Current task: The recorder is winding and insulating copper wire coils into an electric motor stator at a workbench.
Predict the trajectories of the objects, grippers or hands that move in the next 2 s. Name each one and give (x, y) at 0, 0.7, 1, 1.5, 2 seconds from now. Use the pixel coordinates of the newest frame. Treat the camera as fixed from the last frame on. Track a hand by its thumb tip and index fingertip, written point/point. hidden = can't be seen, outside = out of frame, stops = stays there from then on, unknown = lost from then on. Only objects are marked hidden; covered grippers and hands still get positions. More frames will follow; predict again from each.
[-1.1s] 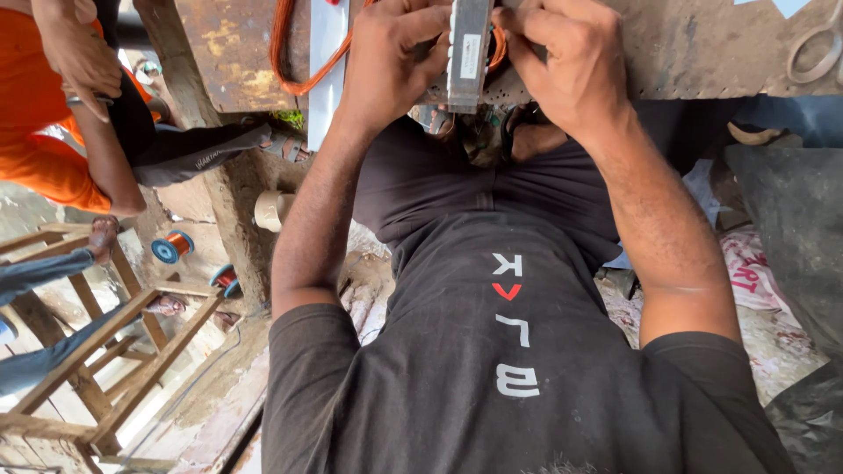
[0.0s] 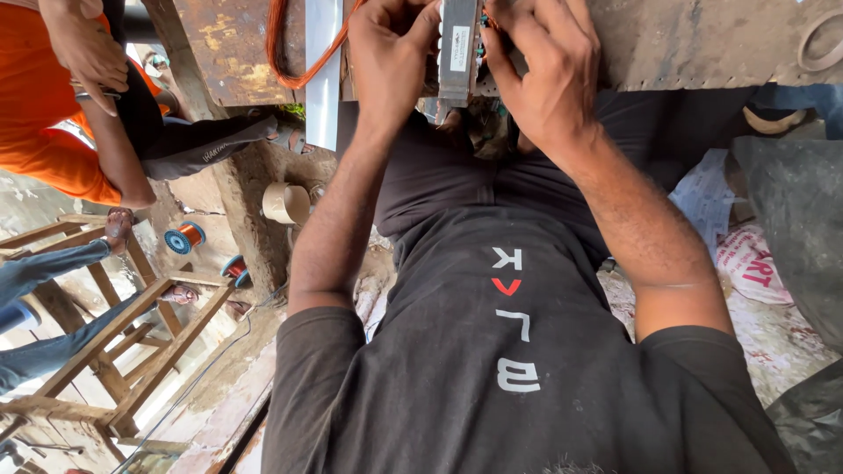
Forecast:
small pale blue insulation paper piece: hidden hidden hidden (581, 87) (536, 169)
left hand: (440, 2)/(441, 6) (451, 14)/outside (459, 16)/outside (434, 77)/(422, 61) (514, 174)/(520, 156)
right hand: (490, 36)/(499, 17) (507, 29)/(513, 8) outside (582, 112)/(585, 92) (537, 173)/(550, 152)

